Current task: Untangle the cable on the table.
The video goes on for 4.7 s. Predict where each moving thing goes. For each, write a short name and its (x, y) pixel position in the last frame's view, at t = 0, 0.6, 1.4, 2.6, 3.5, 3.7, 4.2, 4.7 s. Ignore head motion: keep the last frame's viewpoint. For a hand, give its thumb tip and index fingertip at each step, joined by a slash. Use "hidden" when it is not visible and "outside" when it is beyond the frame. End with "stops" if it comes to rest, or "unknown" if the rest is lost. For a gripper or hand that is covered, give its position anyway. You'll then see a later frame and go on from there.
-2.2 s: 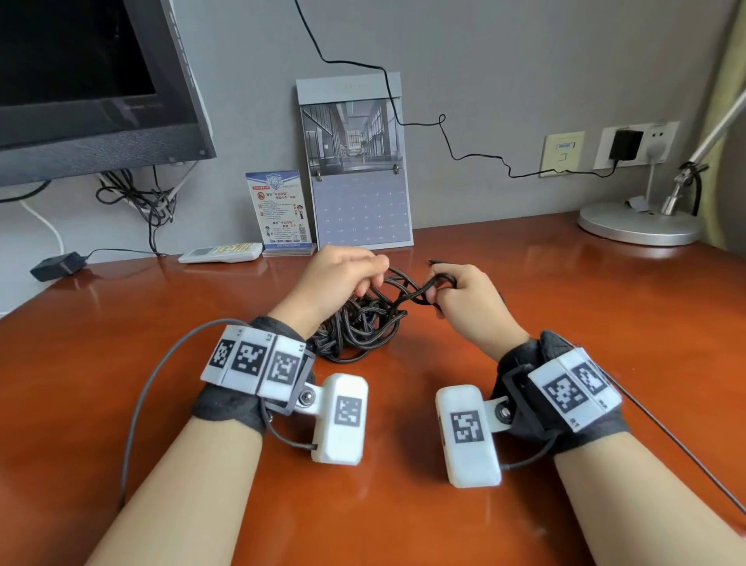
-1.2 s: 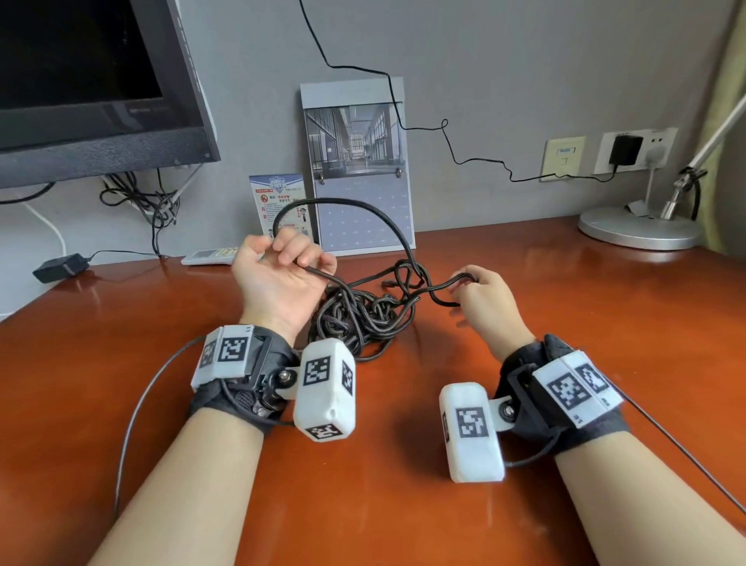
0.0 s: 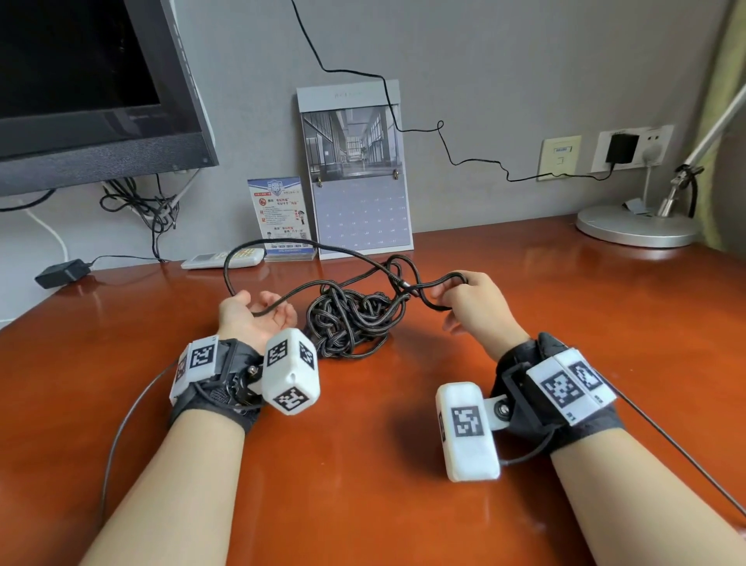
tangled black cable: (352, 317) (346, 323) (357, 316) (386, 298) (399, 259) (397, 276) (401, 311) (387, 302)
left hand: (248, 291)/(264, 294) (198, 308)/(204, 308) (351, 272)/(348, 279) (347, 282)/(360, 276) (371, 294)/(364, 290) (368, 283)/(356, 273) (372, 267)/(379, 284) (356, 256)/(364, 269)
right hand: (455, 298)/(433, 297) (449, 300)/(428, 300) (437, 269)/(431, 261) (417, 289)/(412, 292) (421, 273)/(418, 268) (410, 274)/(425, 285) (420, 270)/(447, 302) (408, 279)/(411, 288)

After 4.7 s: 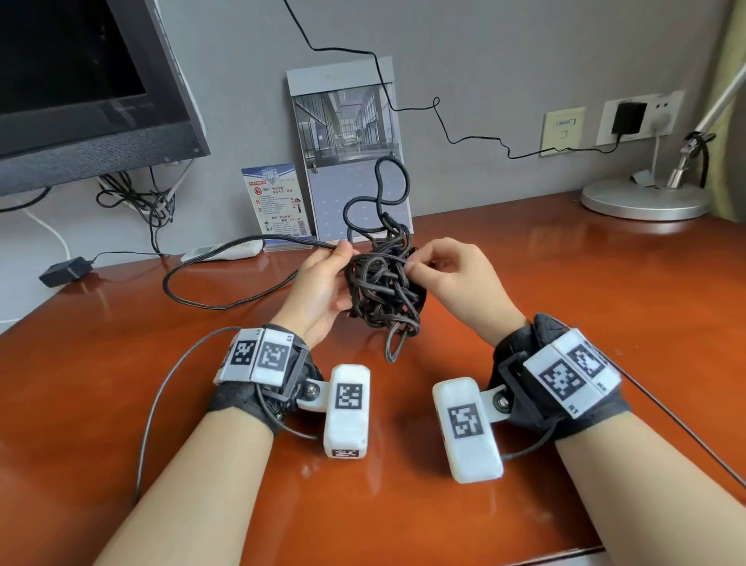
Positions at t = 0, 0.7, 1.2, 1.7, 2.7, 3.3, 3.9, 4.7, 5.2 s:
tangled black cable: (385, 287) (407, 312) (394, 309) (408, 311) (388, 308) (398, 310) stops
left hand: (351, 241)/(359, 254) (386, 295)/(399, 278) (367, 296)/(374, 281) (384, 297)/(392, 284) (361, 290)/(371, 281) (375, 297)/(378, 281) (382, 295)/(380, 282) stops
right hand: (405, 262)/(408, 271) (445, 258)/(451, 278) (436, 279)/(432, 257) (479, 251)/(475, 247) (415, 265)/(415, 271) (498, 253)/(500, 262) (458, 246)/(458, 262) (485, 251)/(484, 248) (432, 258)/(434, 266)

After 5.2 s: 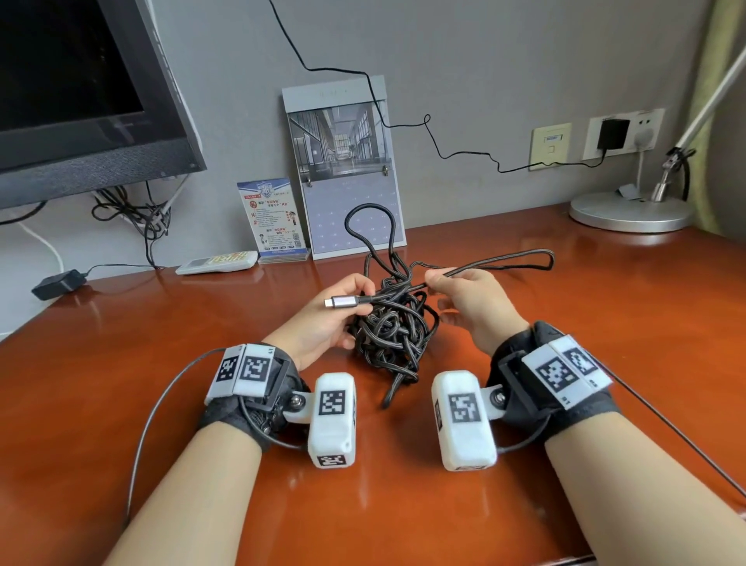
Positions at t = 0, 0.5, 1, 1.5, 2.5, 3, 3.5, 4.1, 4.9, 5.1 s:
tangled black cable: (393, 324) (402, 325) (388, 326) (399, 327) (393, 328) (358, 309) (367, 318) (403, 322) (408, 333) (413, 333)
left hand: (374, 310)/(373, 300) (384, 294)/(385, 297) (373, 289)/(371, 294) (388, 279)/(386, 292) (397, 282)/(375, 291) (333, 279)/(328, 285) (352, 286)/(351, 290) (356, 191)/(372, 212) (391, 212)/(374, 241) (352, 190)/(368, 204)
right hand: (423, 271)/(425, 279) (446, 265)/(446, 269) (407, 279)/(407, 278) (426, 271)/(428, 274) (425, 263)/(427, 264) (443, 261)/(457, 259) (492, 282)/(481, 277) (400, 257)/(398, 253) (418, 266)/(404, 257) (431, 269)/(412, 247)

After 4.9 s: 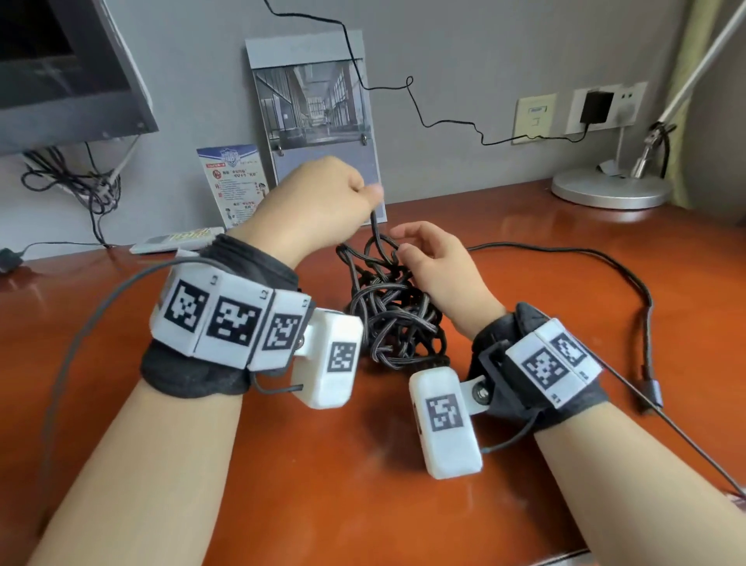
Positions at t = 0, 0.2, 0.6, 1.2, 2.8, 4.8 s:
left hand: (375, 180)/(355, 213) (330, 153)/(349, 168) (336, 194)/(362, 194) (286, 131)/(298, 136) (132, 180)/(133, 190) (117, 199)/(93, 198)
right hand: (403, 242)/(388, 232) (418, 246)/(397, 221) (406, 250)/(372, 234) (416, 261)/(389, 269) (430, 271)/(408, 275) (441, 269)/(417, 245)

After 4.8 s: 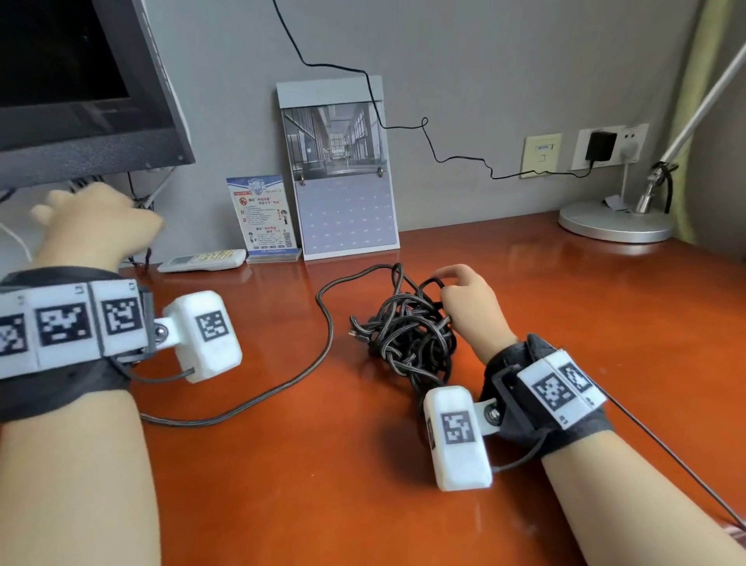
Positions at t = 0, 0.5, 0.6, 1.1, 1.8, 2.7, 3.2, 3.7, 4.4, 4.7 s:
tangled black cable: (408, 333) (401, 337) (399, 337) (388, 350) (402, 352) (383, 354) (354, 350) (378, 358) (380, 365) (387, 370)
left hand: (159, 224)/(137, 223) (385, 273)/(370, 254) (383, 280)/(371, 253) (381, 285)/(411, 269) (425, 289)/(406, 264) (394, 296)/(398, 267) (352, 295)/(359, 264) (374, 294)/(376, 263) (381, 302)/(388, 271) (391, 305)/(391, 271)
right hand: (453, 296)/(430, 273) (448, 294)/(419, 260) (440, 288)/(417, 256) (399, 284)/(406, 301) (426, 276)/(426, 294) (393, 272)/(391, 292) (432, 266)/(429, 269) (418, 266)/(429, 287) (455, 250)/(447, 258) (455, 284)/(433, 241)

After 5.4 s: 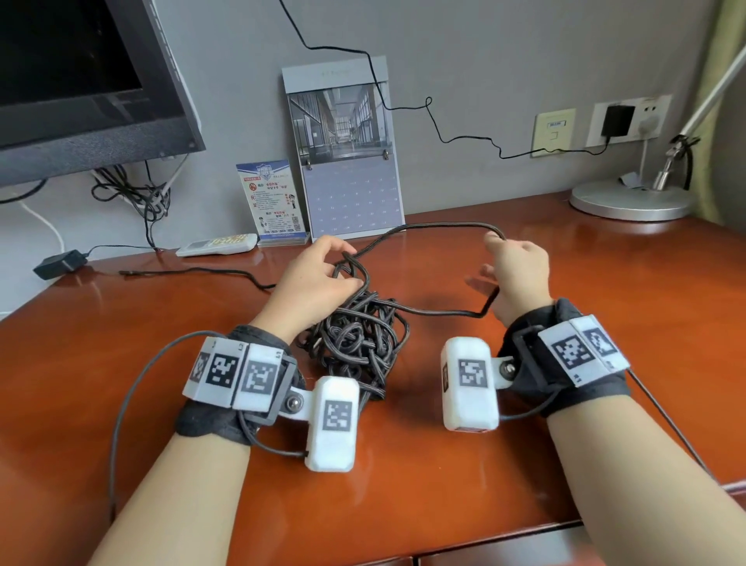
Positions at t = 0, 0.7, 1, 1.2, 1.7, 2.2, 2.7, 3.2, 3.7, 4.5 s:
tangled black cable: (357, 334) (376, 344) (362, 344) (359, 340) (376, 348) (379, 351) (375, 351) (378, 352) (374, 352) (370, 350)
left hand: (358, 275)/(362, 251) (383, 288)/(390, 259) (368, 281)/(374, 255) (366, 281)/(372, 255) (388, 285)/(394, 257) (389, 286)/(396, 257) (386, 285)/(392, 259) (388, 284)/(394, 259) (383, 283)/(388, 257) (378, 281)/(383, 254)
right hand: (486, 236)/(489, 241) (400, 255)/(397, 253) (511, 214)/(502, 214) (537, 229)/(525, 217) (445, 252)/(432, 224) (479, 227)/(467, 215) (456, 249)/(436, 233) (423, 250)/(409, 250) (506, 251)/(493, 236) (477, 222)/(466, 224)

